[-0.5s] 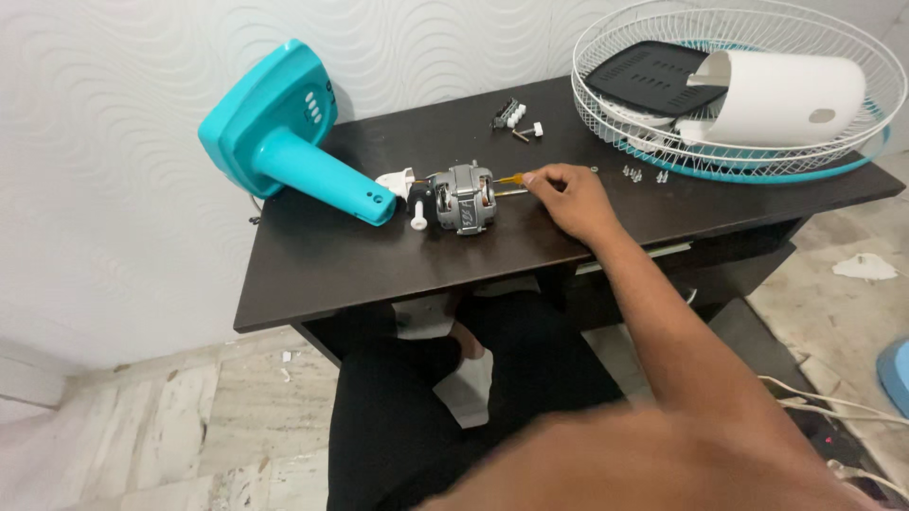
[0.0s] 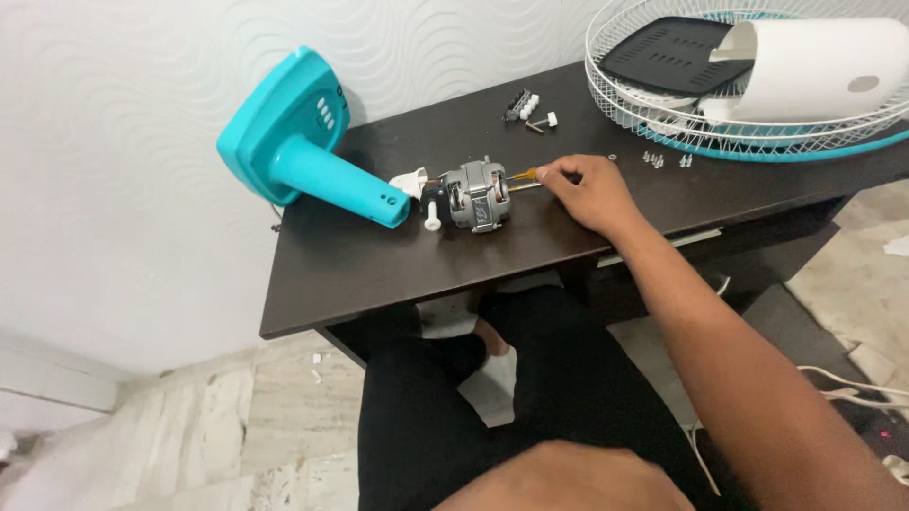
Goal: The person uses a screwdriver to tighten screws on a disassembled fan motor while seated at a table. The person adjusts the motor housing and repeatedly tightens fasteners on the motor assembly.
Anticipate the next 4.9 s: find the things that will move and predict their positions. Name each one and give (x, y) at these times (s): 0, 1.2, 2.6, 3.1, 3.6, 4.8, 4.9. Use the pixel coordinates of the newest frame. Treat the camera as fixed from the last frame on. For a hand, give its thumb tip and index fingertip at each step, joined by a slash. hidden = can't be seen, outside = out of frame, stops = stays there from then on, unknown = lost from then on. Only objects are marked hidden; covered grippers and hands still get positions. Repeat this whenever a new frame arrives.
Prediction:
yellow-handled screwdriver: (528, 175) (527, 174) (526, 180) (524, 184) (525, 182) (558, 148) (562, 145)
left hand: outside outside/(602, 492) unknown
right hand: (542, 171)/(545, 175) (537, 169)/(543, 177) (538, 175)/(545, 188) (537, 180)/(541, 185) (537, 178)/(542, 184) (570, 154)/(571, 152) (572, 154)/(573, 154)

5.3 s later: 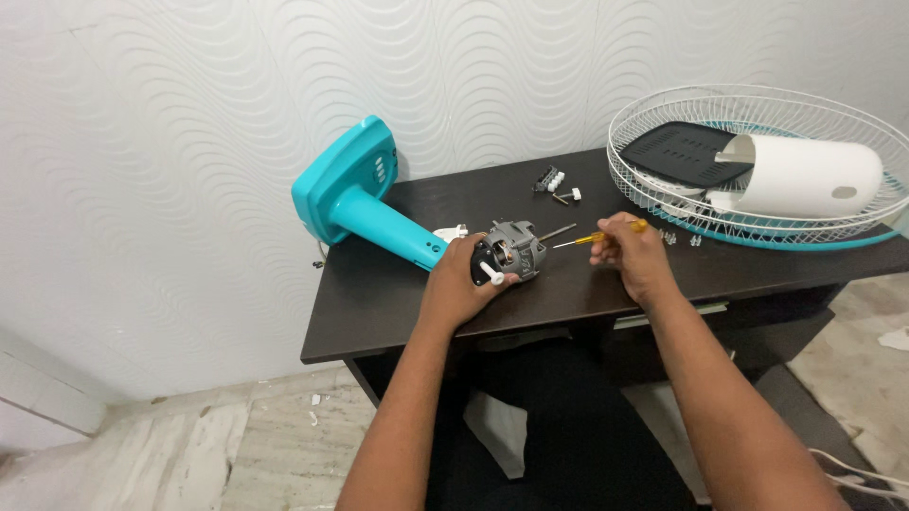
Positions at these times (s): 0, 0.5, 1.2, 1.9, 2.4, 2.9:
yellow-handled screwdriver: (592, 238) (579, 248) stops
right hand: (605, 221)/(605, 232) (576, 238)/(563, 241) (576, 242)/(556, 245) (570, 247)/(555, 254) (568, 254)/(561, 248) (567, 260)/(556, 246)

